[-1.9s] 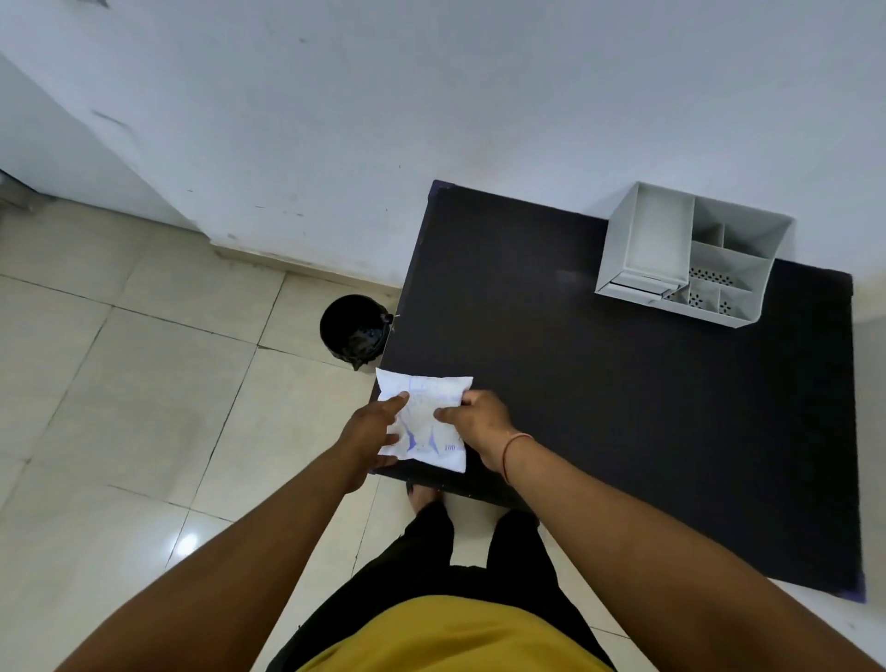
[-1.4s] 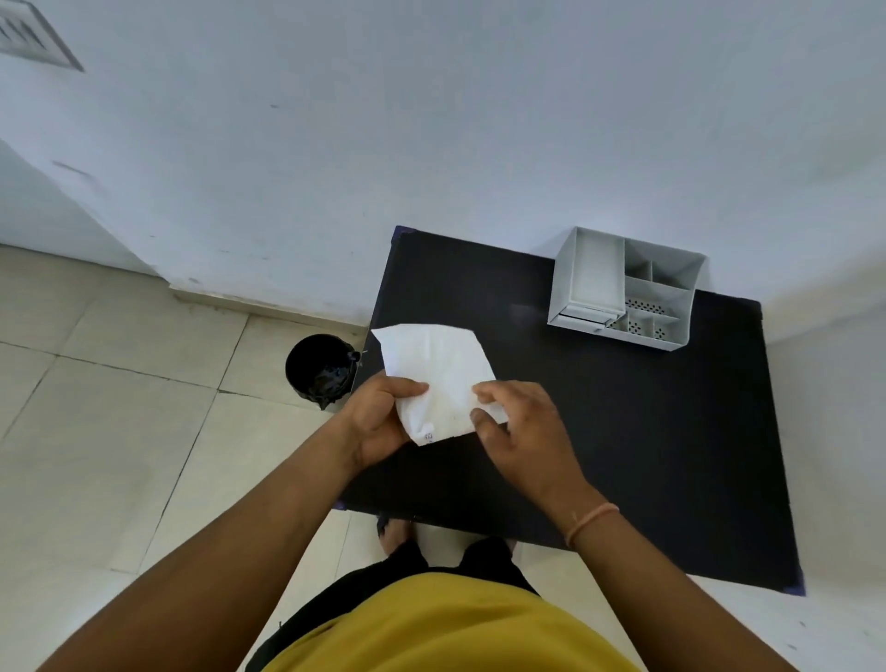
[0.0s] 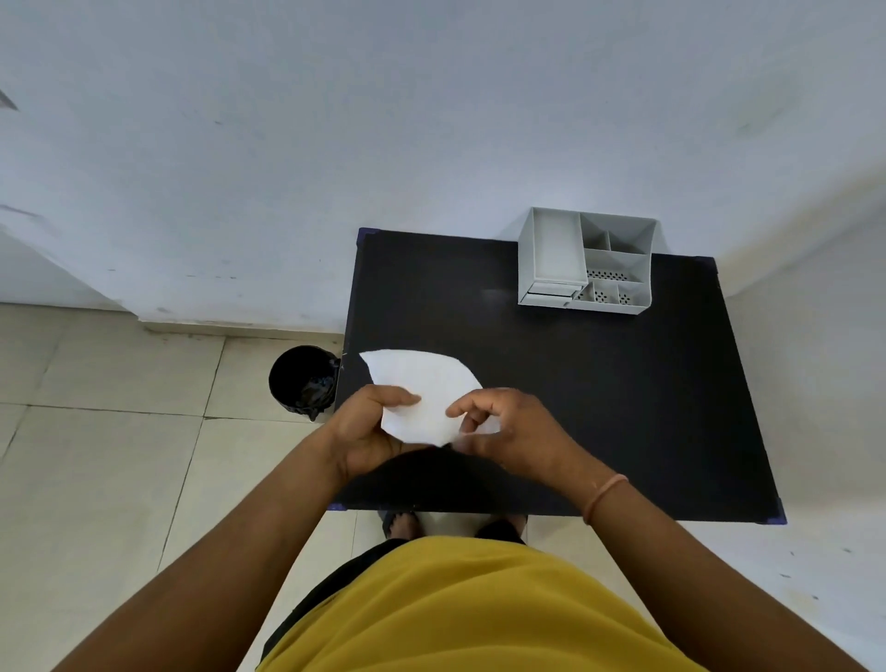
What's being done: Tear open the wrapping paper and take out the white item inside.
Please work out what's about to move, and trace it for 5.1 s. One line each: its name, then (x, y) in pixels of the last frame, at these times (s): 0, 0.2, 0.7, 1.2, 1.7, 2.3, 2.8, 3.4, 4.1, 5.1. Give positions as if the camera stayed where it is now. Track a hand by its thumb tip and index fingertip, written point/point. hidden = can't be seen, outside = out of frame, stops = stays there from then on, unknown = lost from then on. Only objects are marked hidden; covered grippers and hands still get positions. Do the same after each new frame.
white paper wrapper with blue print: (426, 395) (441, 383) (482, 416) (479, 427) (469, 407) (473, 398) (461, 410) (463, 414) (451, 403) (456, 416)
left hand: (420, 398)/(428, 379) (399, 353)/(430, 391) (499, 389)/(475, 354) (504, 406)/(484, 369) (449, 394)/(448, 364) (443, 367)/(440, 362) (463, 378)/(465, 379) (459, 379)/(460, 381) (424, 336)/(409, 344) (393, 379)/(411, 394)
right hand: (454, 444)/(447, 417) (468, 395)/(470, 387) (480, 404)/(489, 391) (475, 422)/(485, 399) (496, 404)/(494, 388) (512, 397)/(512, 382) (478, 411)/(473, 404) (474, 417)/(462, 393) (481, 440)/(482, 382) (509, 414)/(503, 406)

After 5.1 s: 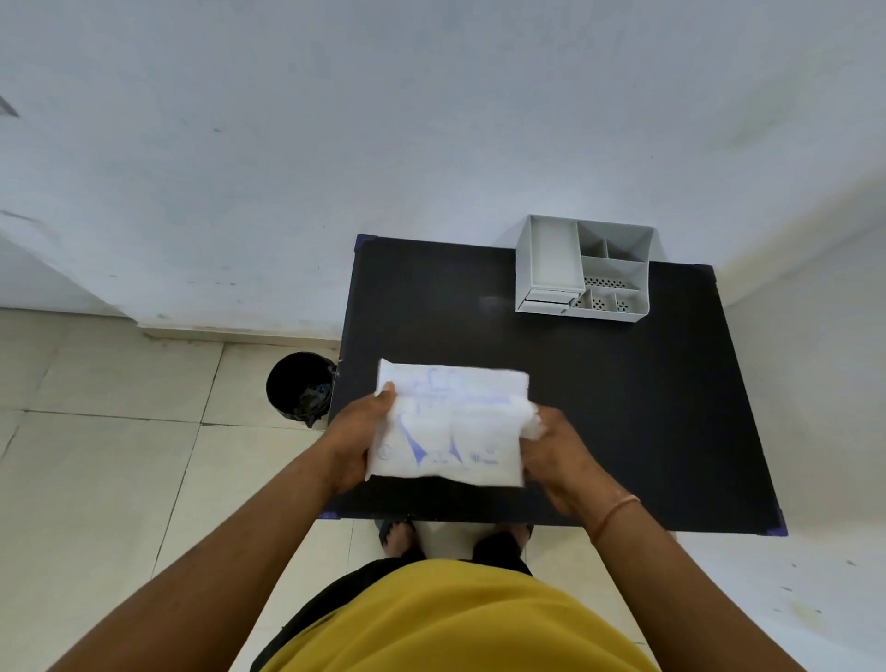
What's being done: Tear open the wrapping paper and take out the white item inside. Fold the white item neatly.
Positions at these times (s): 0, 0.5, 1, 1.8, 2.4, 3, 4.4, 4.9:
white paper wrapper with blue print: (450, 424) (421, 426) (433, 424) stops
white latex gloves: (532, 420) (568, 378) (569, 402) (630, 383) (684, 386) (691, 393) (643, 367) (588, 360)
left hand: (386, 386)/(404, 401) (394, 403)/(377, 385) (562, 377)/(555, 378) (631, 367)/(621, 363) (642, 338)/(674, 359) (693, 380)/(666, 349) (631, 339)/(629, 346) (580, 336)/(581, 337)
right hand: (502, 422)/(496, 413) (617, 393)/(618, 364) (595, 419)/(587, 390) (700, 347)/(641, 362) (700, 389)/(678, 370) (706, 403)/(676, 386) (646, 358)/(633, 347) (649, 297)/(604, 317)

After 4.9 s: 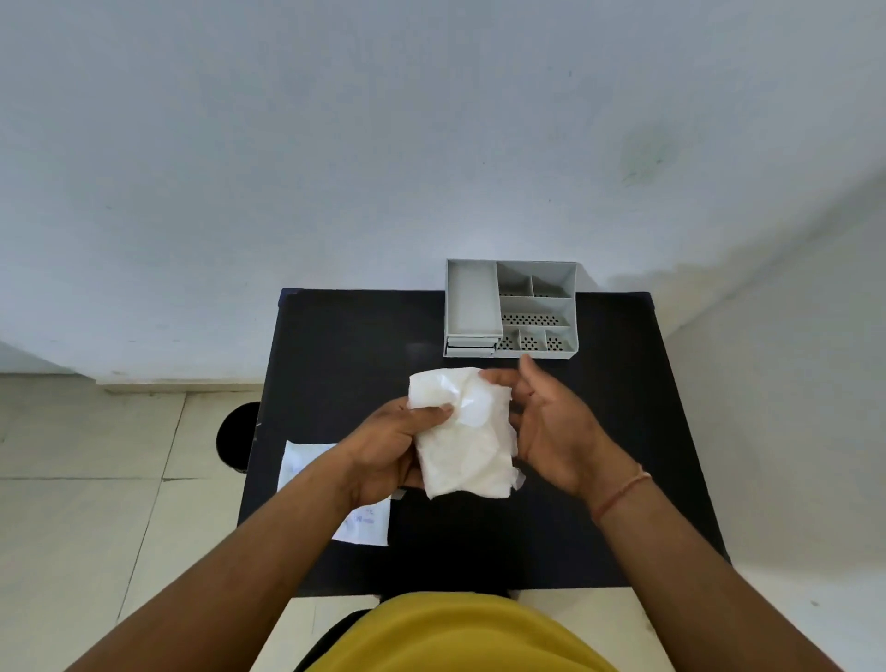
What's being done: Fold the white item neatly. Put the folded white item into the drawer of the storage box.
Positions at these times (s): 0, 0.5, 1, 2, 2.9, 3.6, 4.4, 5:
white latex gloves: (464, 432) (383, 418) (451, 370) (552, 354) (532, 310) (485, 314) (497, 323) (500, 322)
small grey plastic drawer: (472, 344) (472, 344) (472, 344) (473, 343) (467, 375) (476, 377) stops
left hand: (450, 408)/(462, 405) (442, 409)/(455, 406) (476, 430)/(478, 397) (459, 351)/(465, 351) (446, 388)/(438, 401) (455, 372)/(455, 362) (462, 372)/(459, 353) (456, 372)/(458, 336)
right hand: (522, 361)/(481, 383) (522, 394)/(475, 392) (481, 419)/(475, 408) (534, 423)/(537, 388) (519, 388)/(517, 364) (499, 368)/(492, 358) (491, 382)/(495, 363) (501, 360)/(496, 342)

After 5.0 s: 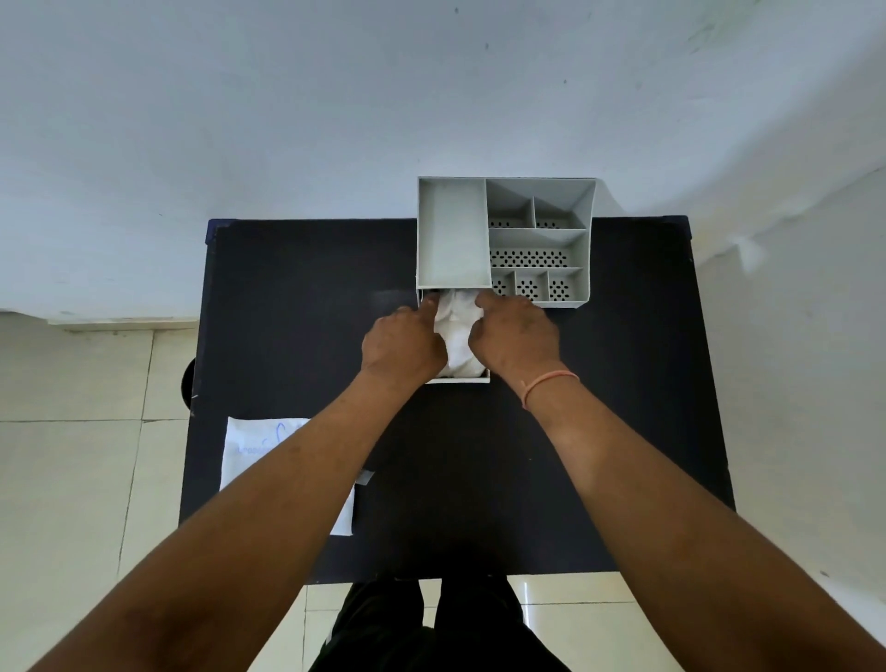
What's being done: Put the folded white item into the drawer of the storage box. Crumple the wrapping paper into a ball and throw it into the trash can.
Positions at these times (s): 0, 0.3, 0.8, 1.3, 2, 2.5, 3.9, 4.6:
white paper wrapper with blue print: (271, 457) (271, 457) (271, 457) (271, 457) (271, 457) (271, 457) (217, 514) outside
white latex gloves: (458, 334) (453, 335) (441, 334) (422, 299) (422, 299) (422, 299) hidden hidden
small grey plastic drawer: (457, 341) (457, 341) (457, 341) (451, 340) (450, 313) (444, 308) (445, 299) (445, 299)
left hand: (429, 337)/(432, 288) (449, 363)/(445, 298) (451, 349)/(440, 304) (420, 363)/(404, 339) (423, 316)/(415, 314) (430, 307)/(423, 304) (267, 499)/(241, 472) (26, 533)/(35, 537)
right hand: (487, 324)/(482, 296) (474, 359)/(469, 302) (465, 333)/(463, 292) (480, 372)/(470, 343) (469, 321)/(478, 311) (452, 295)/(484, 292) (282, 471)/(292, 470) (182, 462)/(167, 441)

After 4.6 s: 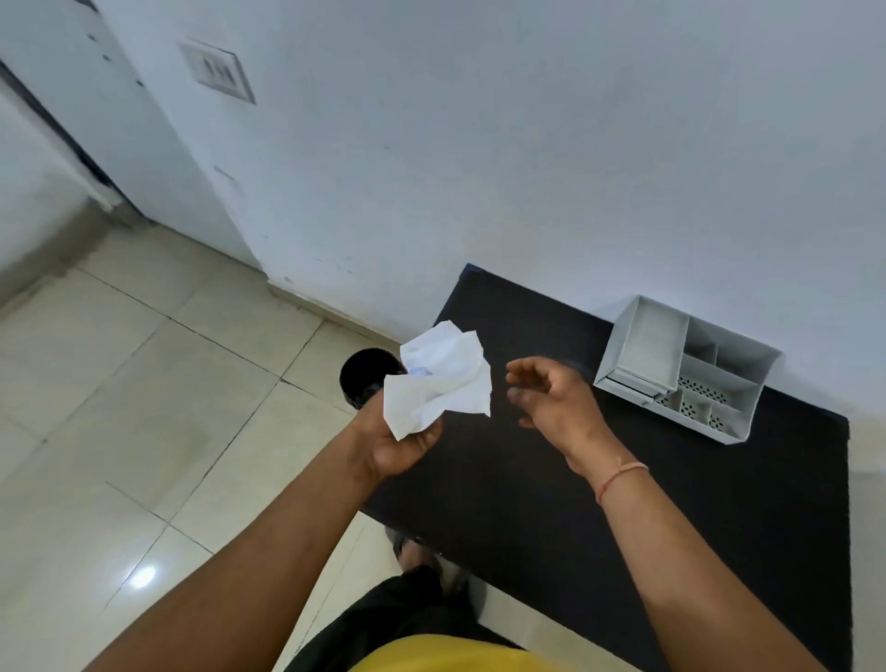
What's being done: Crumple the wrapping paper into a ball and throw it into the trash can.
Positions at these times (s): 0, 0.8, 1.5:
white paper wrapper with blue print: (439, 378) (210, 291) (276, 223)
left hand: (433, 376)/(447, 378) (320, 353)/(326, 346) (315, 290)/(321, 302)
right hand: (506, 385)/(502, 369) (321, 337)/(315, 325) (344, 298)/(345, 289)

